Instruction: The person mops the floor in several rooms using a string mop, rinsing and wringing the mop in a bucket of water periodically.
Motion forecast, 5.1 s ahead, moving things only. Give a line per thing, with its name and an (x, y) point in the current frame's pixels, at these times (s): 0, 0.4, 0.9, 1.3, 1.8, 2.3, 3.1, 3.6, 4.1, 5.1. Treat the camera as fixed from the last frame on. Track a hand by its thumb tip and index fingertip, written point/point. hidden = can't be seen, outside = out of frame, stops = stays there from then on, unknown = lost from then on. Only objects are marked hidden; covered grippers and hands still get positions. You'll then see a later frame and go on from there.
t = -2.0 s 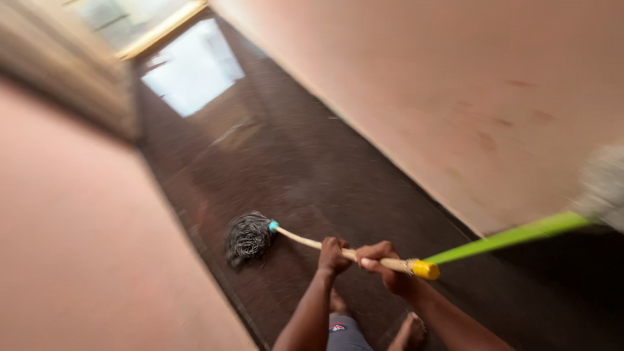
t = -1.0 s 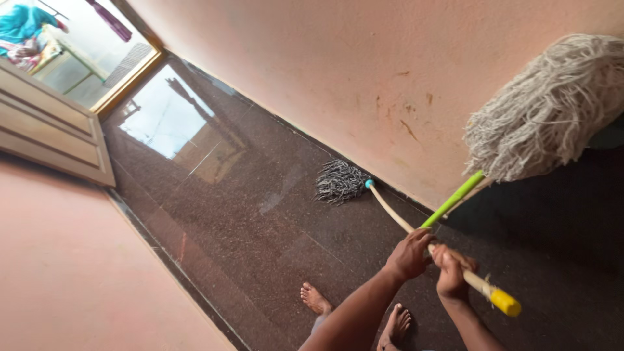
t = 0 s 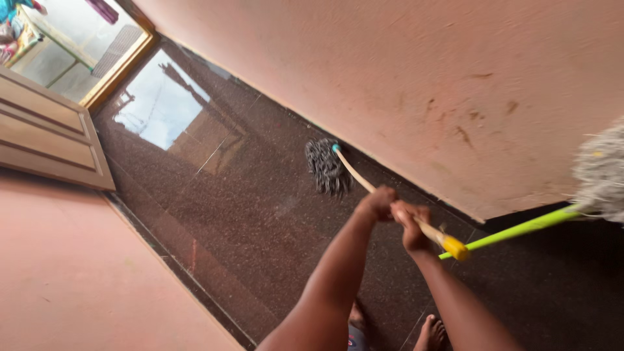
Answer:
string mop with wooden handle and yellow cap: (365, 183) (349, 196) (250, 292) outside outside (300, 310) (370, 186) (365, 212) (330, 304) outside
left hand: (399, 218)/(395, 212) (392, 224)/(384, 228) (302, 296)/(303, 297) outside outside (351, 305)/(344, 314) (404, 217)/(400, 195) (409, 264)/(403, 248) outside outside
right hand: (400, 209)/(401, 221) (389, 231)/(392, 244) (273, 332)/(281, 337) outside outside (350, 350)/(347, 347) (403, 218)/(400, 230) (372, 224)/(377, 190) (344, 308)/(347, 289) outside

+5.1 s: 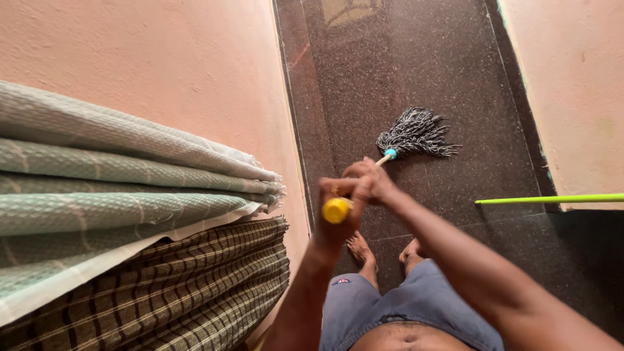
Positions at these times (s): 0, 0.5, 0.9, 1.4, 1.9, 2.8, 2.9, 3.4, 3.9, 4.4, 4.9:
string mop with wooden handle and yellow cap: (379, 163) (355, 170) (333, 184) (350, 154) (369, 112) (502, 105) (501, 107) (550, 106) (592, 74) (622, 67) (596, 83)
small scrap of twine: hidden (393, 177) (393, 177) (405, 155) (421, 131) outside outside outside hidden hidden hidden
left hand: (366, 185)/(358, 188) (342, 184)/(346, 196) (318, 202)/(304, 191) (326, 172)/(328, 169) (346, 143)/(328, 132) (543, 93)/(526, 79) (545, 97)/(528, 81) (596, 109)/(580, 44) (621, 61)/(602, 77) outside/(622, 73) (615, 72)/outside
right hand: (351, 188)/(348, 175) (341, 199)/(337, 178) (408, 219)/(408, 216) (406, 180)/(409, 177) (413, 144)/(415, 145) (589, 81)/(601, 69) (585, 87)/(596, 77) (590, 87)/(590, 77) (623, 79)/(618, 64) outside outside/(623, 66)

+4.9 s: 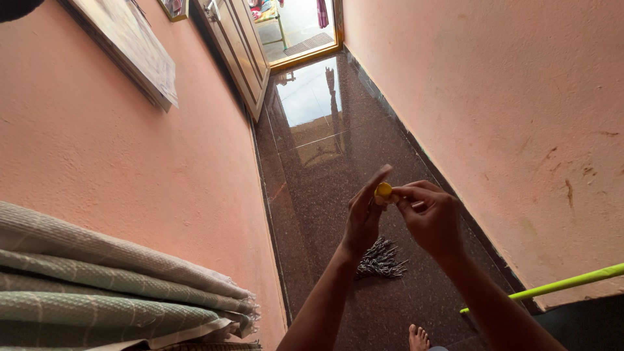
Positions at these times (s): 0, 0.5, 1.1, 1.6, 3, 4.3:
string mop with wooden handle and yellow cap: (381, 199) (367, 236) (309, 265) (314, 288) (452, 245) (465, 230)
left hand: (382, 193)/(385, 170) (385, 242)/(352, 194) (311, 279)/(308, 289) (331, 282)/(332, 306) (485, 288)/(464, 297) (449, 217)/(447, 231)
right hand: (396, 195)/(393, 189) (363, 240)/(358, 228) (298, 293)/(296, 290) (309, 313)/(311, 314) (436, 263)/(441, 252) (452, 241)/(448, 239)

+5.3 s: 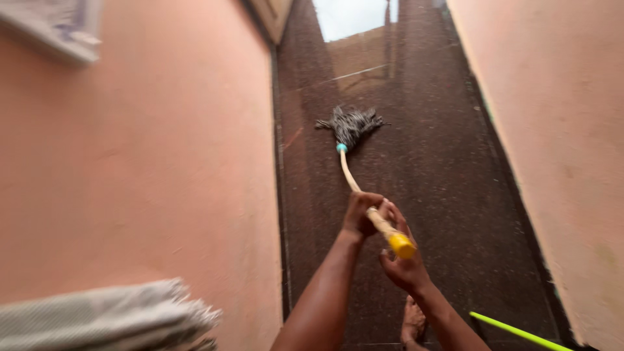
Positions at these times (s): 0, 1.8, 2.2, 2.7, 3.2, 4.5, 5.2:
string mop with wooden handle and yellow cap: (353, 185) (395, 259) (341, 254) (288, 303) (291, 302) (331, 272) (310, 296)
left hand: (386, 200)/(380, 213) (425, 295)/(411, 301) (355, 267)/(348, 278) (314, 343)/outside (318, 333)/(307, 342) (367, 311)/(359, 319) (379, 350)/outside
right hand: (382, 249)/(389, 206) (403, 282)/(399, 291) (343, 271)/(345, 278) (310, 319)/(311, 327) (326, 314)/(323, 322) (351, 281)/(350, 265) (324, 312)/(323, 307)

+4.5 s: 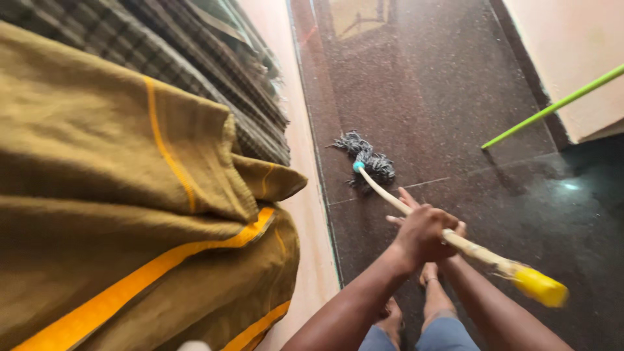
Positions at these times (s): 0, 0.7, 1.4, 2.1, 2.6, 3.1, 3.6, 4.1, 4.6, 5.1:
string mop with wooden handle and yellow cap: (396, 203) (381, 231) (600, 252) outside outside outside outside hidden outside outside
left hand: (464, 230)/(454, 239) (483, 263)/(469, 277) outside outside outside outside outside outside outside outside
right hand: (412, 209)/(402, 193) (392, 243)/(390, 239) (585, 254)/(581, 254) outside outside outside unknown

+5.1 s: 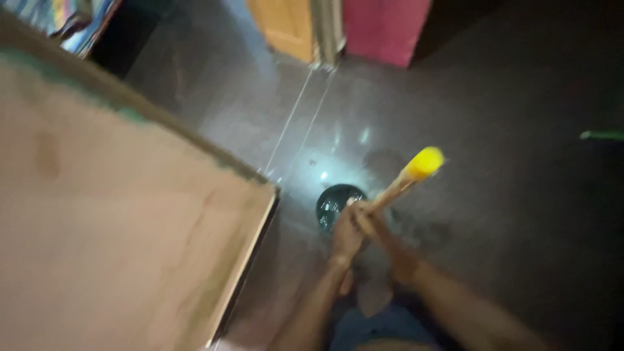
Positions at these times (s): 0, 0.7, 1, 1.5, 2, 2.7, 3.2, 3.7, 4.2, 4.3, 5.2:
string mop with wooden handle and yellow cap: (381, 200) (378, 203) (403, 213) (433, 165) (406, 167) (413, 168) (382, 143) (375, 149) (391, 136) (379, 141) (371, 131)
left hand: (366, 215)/(363, 204) (368, 224)/(359, 201) (366, 237)/(362, 216) (373, 224)/(364, 201) (361, 217)/(366, 214) (364, 210)/(364, 200) (349, 191)/(352, 184) (336, 200)/(334, 186) (333, 192)/(336, 188) (336, 195)/(336, 185) (342, 190)/(343, 181)
right hand: (358, 201)/(355, 207) (390, 174)/(383, 190) (370, 203)/(365, 209) (389, 157)/(388, 184) (342, 210)/(347, 210) (375, 158)/(380, 188) (332, 172)/(337, 185) (344, 149)/(352, 172) (357, 130)/(371, 160) (349, 138)/(360, 167) (327, 152)/(348, 178)

